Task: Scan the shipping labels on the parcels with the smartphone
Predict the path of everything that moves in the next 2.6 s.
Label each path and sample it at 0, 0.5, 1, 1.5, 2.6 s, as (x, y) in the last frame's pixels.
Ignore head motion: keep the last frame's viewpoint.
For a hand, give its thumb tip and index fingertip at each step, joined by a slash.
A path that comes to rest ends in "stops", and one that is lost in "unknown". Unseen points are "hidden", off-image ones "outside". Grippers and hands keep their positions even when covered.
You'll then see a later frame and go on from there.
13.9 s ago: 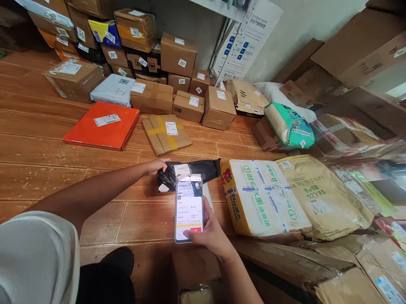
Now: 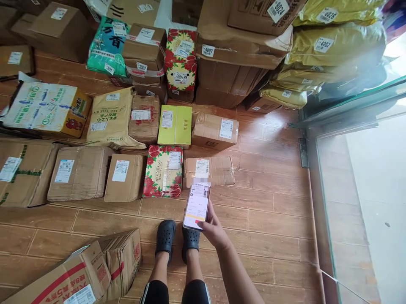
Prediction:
smartphone: (197, 205) (178, 209) (167, 177) (168, 173) (168, 183)
right hand: (198, 223)/(201, 198) (183, 207)/(181, 203) (173, 171)/(168, 171) (175, 167)/(168, 167) (167, 198)/(171, 177)

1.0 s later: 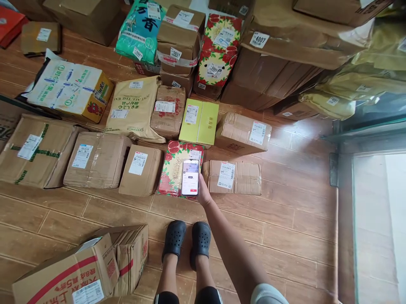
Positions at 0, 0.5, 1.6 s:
smartphone: (190, 177) (192, 173) (198, 186)
left hand: (172, 225)/(167, 219) (178, 228)/(175, 218) (177, 232)/(179, 220)
right hand: (199, 173)/(190, 171) (201, 169)/(191, 167) (198, 205)/(201, 180)

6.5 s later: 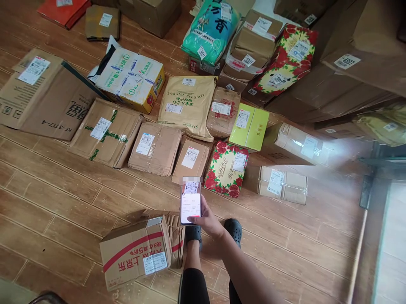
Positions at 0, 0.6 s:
left hand: (218, 273)/(223, 274) (209, 246)/(212, 246)

